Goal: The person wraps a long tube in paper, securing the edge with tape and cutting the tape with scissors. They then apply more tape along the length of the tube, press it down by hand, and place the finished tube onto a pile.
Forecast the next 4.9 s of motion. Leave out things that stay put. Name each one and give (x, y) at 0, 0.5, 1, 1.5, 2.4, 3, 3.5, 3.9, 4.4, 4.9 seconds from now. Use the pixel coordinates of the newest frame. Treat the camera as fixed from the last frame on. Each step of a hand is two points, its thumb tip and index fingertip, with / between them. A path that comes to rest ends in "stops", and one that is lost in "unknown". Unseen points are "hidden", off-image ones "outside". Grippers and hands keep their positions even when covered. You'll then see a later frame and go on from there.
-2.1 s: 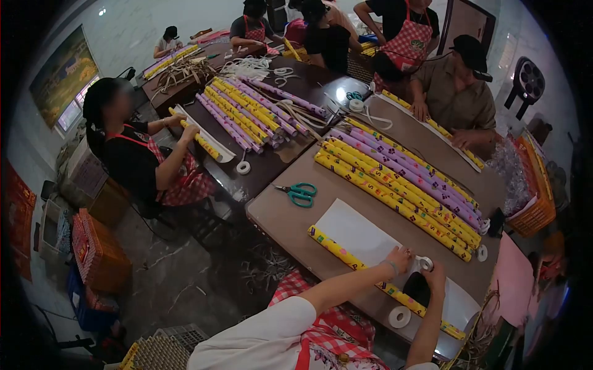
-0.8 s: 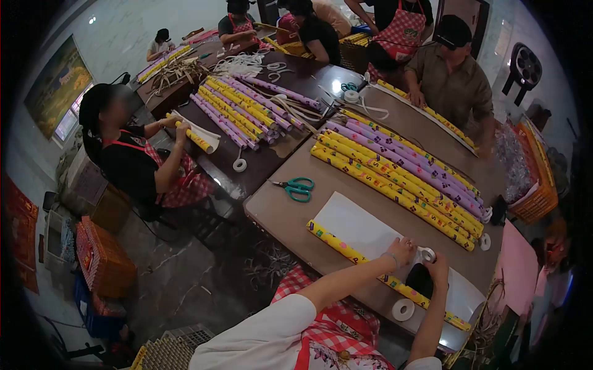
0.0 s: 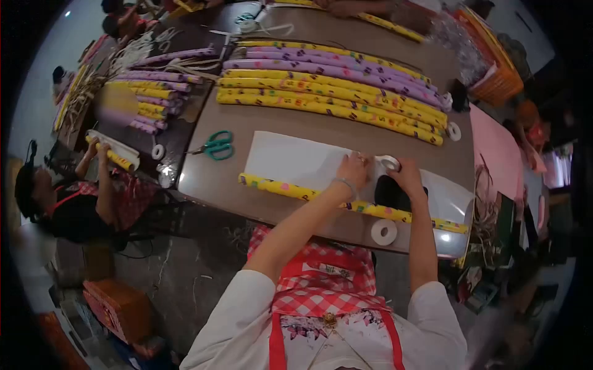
white tape roll: (390, 164) (392, 164) (392, 168) (395, 166) (397, 165) (397, 167) (398, 167) (402, 166) (409, 168) (410, 171)
left hand: (368, 180)/(369, 155) (365, 180)/(372, 154) (364, 181)/(373, 156) (364, 180)/(372, 154) (363, 181)/(371, 156) (364, 170)/(366, 151) (380, 174)/(384, 159) stops
right hand: (388, 172)/(393, 163) (393, 170)/(396, 163) (396, 177)/(397, 161) (398, 173)/(398, 161) (403, 172)/(402, 160) (401, 174)/(400, 161) (403, 175)/(402, 161) (406, 174)/(405, 162) (414, 176)/(412, 162) (412, 178)/(412, 164)

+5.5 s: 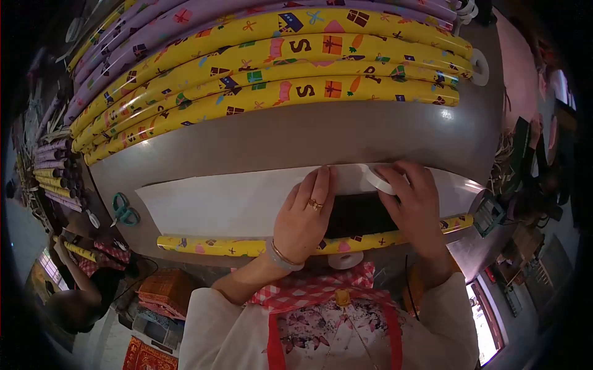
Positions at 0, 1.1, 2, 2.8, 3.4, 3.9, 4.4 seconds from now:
white tape roll: (384, 181) (396, 185) (406, 179) (408, 181) (423, 184) (439, 179) (438, 178)
left hand: (317, 202)/(331, 170) (346, 198)/(357, 166) (344, 197)/(357, 166) (369, 194)/(383, 164) stops
right hand: (384, 194)/(383, 169) (397, 198)/(400, 173) (408, 193)/(413, 171) (409, 192)/(412, 168) (426, 197)/(430, 174) (441, 188)/(447, 174) (437, 189)/(442, 171)

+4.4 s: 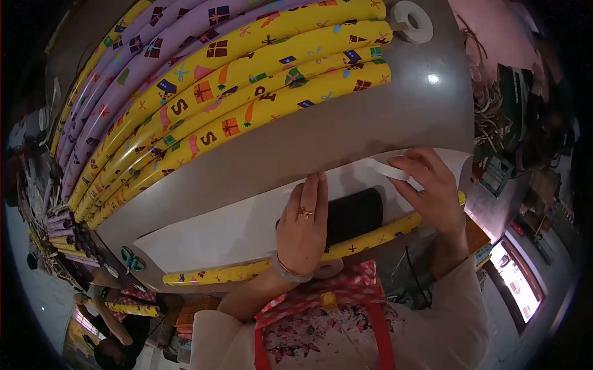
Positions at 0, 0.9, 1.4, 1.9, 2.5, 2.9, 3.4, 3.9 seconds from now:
white tape roll: (393, 171) (393, 168) (394, 171) (394, 167) (404, 169) (423, 161) stops
left hand: (314, 207)/(320, 176) (352, 206)/(334, 171) (356, 207)/(340, 170) (359, 202)/(351, 168) (367, 195)/(362, 160) (367, 196)/(362, 160) (373, 197)/(375, 159) (380, 185)/(392, 152)
right hand: (396, 182)/(394, 162) (398, 178)/(397, 158) (400, 182)/(398, 159) (395, 180)/(393, 152) (412, 179)/(412, 159) (432, 172)/(433, 153) (427, 170)/(426, 151) (424, 170)/(426, 147)

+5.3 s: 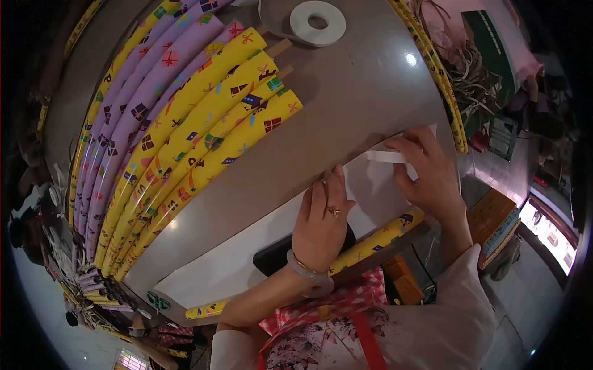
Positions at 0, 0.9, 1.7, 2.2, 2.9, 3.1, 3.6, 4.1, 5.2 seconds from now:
white tape roll: (392, 156) (388, 157) (403, 154) (413, 145) (419, 139) (418, 137) (418, 140) (418, 138) (433, 131)
left hand: (344, 203)/(339, 169) (353, 213)/(340, 174) (363, 186)/(361, 159) (364, 190)/(364, 157) (364, 186)/(366, 156) (365, 186)/(367, 155) (372, 181)/(374, 142) (369, 179)/(371, 144) (392, 166)/(396, 137)
right hand: (403, 165)/(393, 141) (398, 167)/(388, 141) (411, 165)/(406, 137) (415, 156)/(416, 136) (420, 149)/(417, 128) (421, 149)/(418, 126) (421, 150)/(415, 128) (427, 149)/(419, 125) (444, 142)/(426, 117)

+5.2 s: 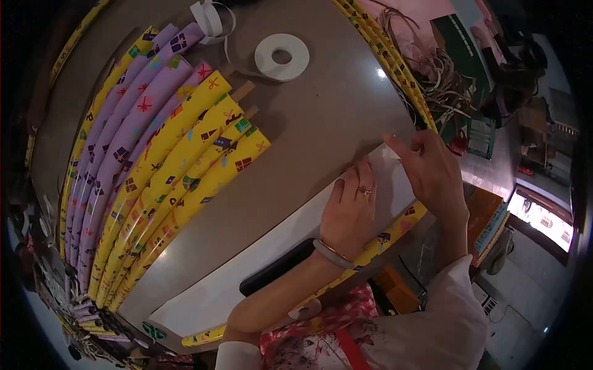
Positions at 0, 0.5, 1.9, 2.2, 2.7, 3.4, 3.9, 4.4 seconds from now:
white tape roll: (401, 152) (400, 149) (417, 138) (415, 136) (414, 135) (442, 167) (448, 182) (432, 159)
tube with yellow wrapping paper sheet: (247, 280) (247, 280) (247, 280) (247, 280) (247, 280) (287, 281) (298, 288) (294, 307)
left hand: (363, 190)/(364, 162) (364, 189)/(368, 158) (363, 188)/(369, 157) (362, 189)/(368, 157) (367, 189)/(373, 159) (364, 209)/(370, 201) (369, 242)/(382, 230) (350, 219)/(367, 204)
right hand: (414, 161)/(393, 139) (411, 158)/(400, 142) (416, 144)/(403, 128) (416, 144)/(402, 124) (415, 144)/(403, 123) (433, 181)/(443, 163) (434, 193)/(459, 170) (427, 170)/(437, 144)

